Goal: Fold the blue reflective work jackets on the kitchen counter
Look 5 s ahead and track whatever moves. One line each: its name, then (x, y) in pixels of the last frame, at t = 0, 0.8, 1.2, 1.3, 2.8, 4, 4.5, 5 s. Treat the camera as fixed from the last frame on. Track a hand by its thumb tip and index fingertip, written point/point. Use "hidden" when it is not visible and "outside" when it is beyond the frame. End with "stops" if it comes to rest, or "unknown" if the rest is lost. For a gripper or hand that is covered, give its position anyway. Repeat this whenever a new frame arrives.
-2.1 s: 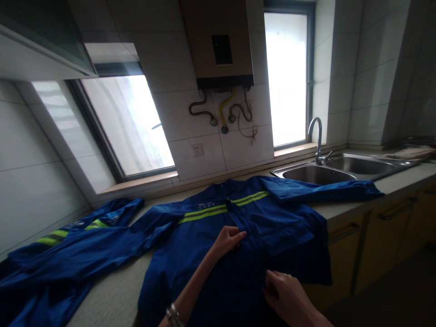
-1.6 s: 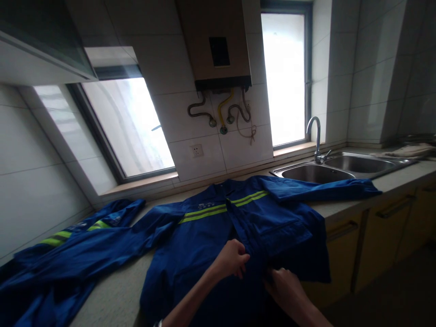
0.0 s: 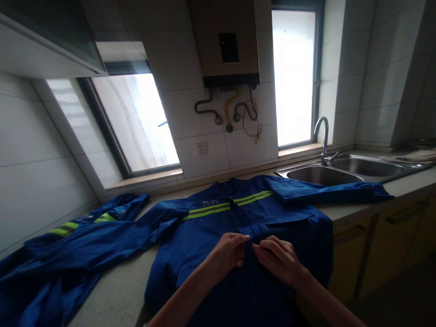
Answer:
left hand: (252, 235)/(242, 245) (250, 235)/(237, 243) (249, 233)/(243, 241) (250, 234)/(243, 243) (266, 294)/(256, 261) (245, 254)/(250, 261) (252, 250)/(256, 253) (240, 254)/(259, 240)
right hand: (262, 252)/(255, 251) (256, 247)/(249, 244) (255, 248)/(247, 249) (253, 244)/(248, 247) (262, 253)/(260, 257) (259, 256)/(255, 243) (262, 255)/(256, 248) (263, 252)/(254, 257)

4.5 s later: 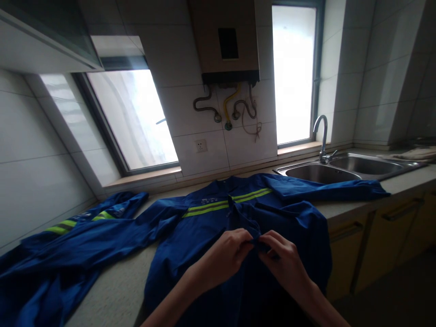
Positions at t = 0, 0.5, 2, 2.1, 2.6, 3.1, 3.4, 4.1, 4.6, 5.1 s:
left hand: (251, 246)/(255, 249) (240, 250)/(259, 236) (246, 246)/(253, 242) (249, 246)/(253, 243) (250, 243)/(258, 242) (251, 235)/(255, 239) (252, 235)/(257, 235) (250, 232)/(252, 240) (253, 232)/(253, 241) (232, 281)/(237, 290)
right hand: (261, 251)/(255, 245) (262, 248)/(254, 253) (256, 242)/(252, 244) (257, 240)/(253, 242) (262, 239)/(256, 241) (254, 243)/(256, 237) (252, 245)/(252, 237) (253, 239)/(255, 243) (253, 246)/(255, 241) (270, 287)/(270, 275)

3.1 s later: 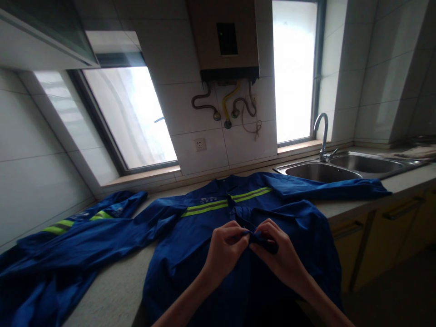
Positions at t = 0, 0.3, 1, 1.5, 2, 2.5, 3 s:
left hand: (250, 235)/(254, 240) (251, 236)/(256, 236) (249, 233)/(251, 241) (253, 233)/(252, 242) (230, 285)/(236, 293) (197, 231)/(204, 240) (187, 212)/(198, 219)
right hand: (253, 244)/(255, 238) (251, 246)/(251, 238) (253, 240)/(254, 244) (252, 247)/(254, 242) (269, 290)/(269, 277) (245, 216)/(241, 216) (239, 176)/(241, 176)

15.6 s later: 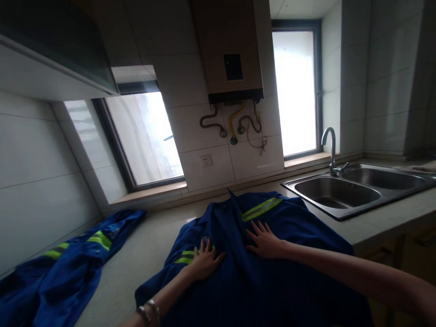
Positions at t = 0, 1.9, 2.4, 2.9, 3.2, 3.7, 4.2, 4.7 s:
right hand: (248, 249)/(246, 229) (243, 234)/(244, 223) (238, 230)/(241, 221) (239, 230)/(242, 222) (247, 230)/(249, 217) (269, 246)/(258, 231) outside/(226, 324) unknown

